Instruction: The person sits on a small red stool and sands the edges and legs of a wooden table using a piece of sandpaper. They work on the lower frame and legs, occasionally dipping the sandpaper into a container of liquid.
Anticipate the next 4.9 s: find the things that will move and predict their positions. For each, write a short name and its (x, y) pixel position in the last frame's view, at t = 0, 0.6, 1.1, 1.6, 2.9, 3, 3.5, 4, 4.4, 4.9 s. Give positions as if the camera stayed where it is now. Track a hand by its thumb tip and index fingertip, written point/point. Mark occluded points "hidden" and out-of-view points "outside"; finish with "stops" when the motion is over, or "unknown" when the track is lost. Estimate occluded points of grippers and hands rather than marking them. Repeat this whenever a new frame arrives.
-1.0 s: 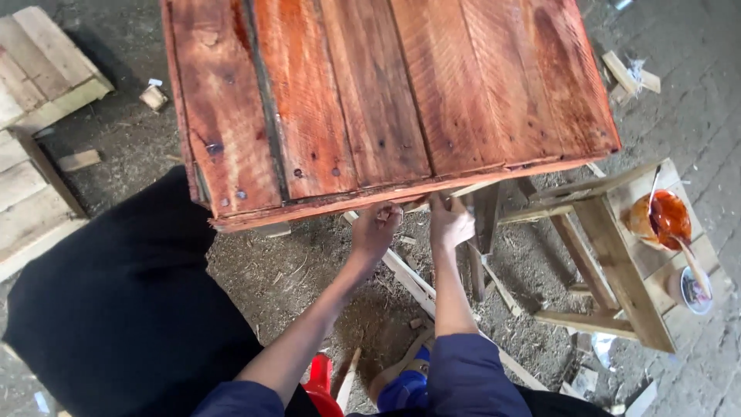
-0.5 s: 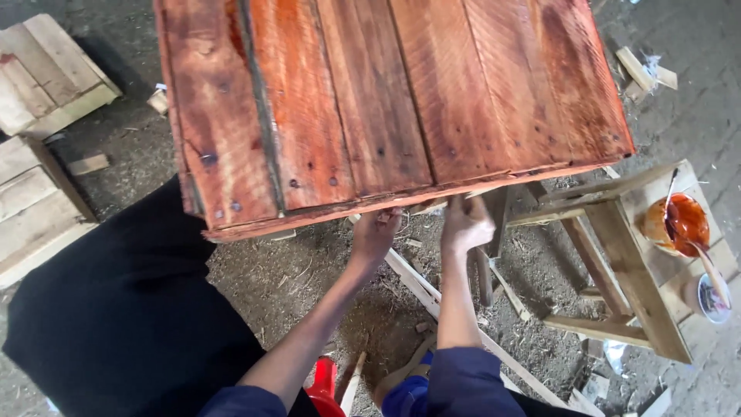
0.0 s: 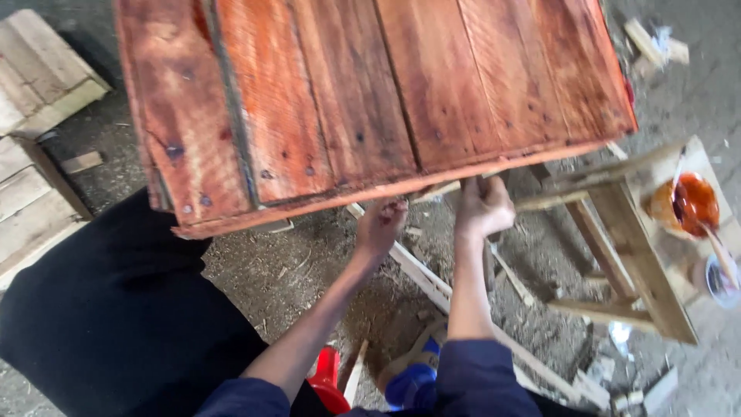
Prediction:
small gray piece of sandpaper: hidden hidden hidden (502, 170) hidden hidden (524, 186) (473, 209) (473, 211) (461, 219)
left hand: (403, 213)/(406, 212) (402, 214)/(404, 212) (414, 224)/(415, 218) (486, 193)/(485, 143) (460, 182)/(473, 165) (466, 183)/(487, 159) (495, 204)/(485, 179) (459, 196)/(457, 182) (462, 226)/(459, 206) (445, 209)/(448, 199)
right hand: (467, 177)/(467, 194) (431, 196)/(441, 207) (451, 198)/(456, 205) (506, 163)/(497, 177) (532, 162)/(522, 158) (520, 166)/(511, 166) (526, 192)/(543, 203) (500, 208)/(508, 211) (493, 208)/(503, 216) (496, 223)/(500, 208)

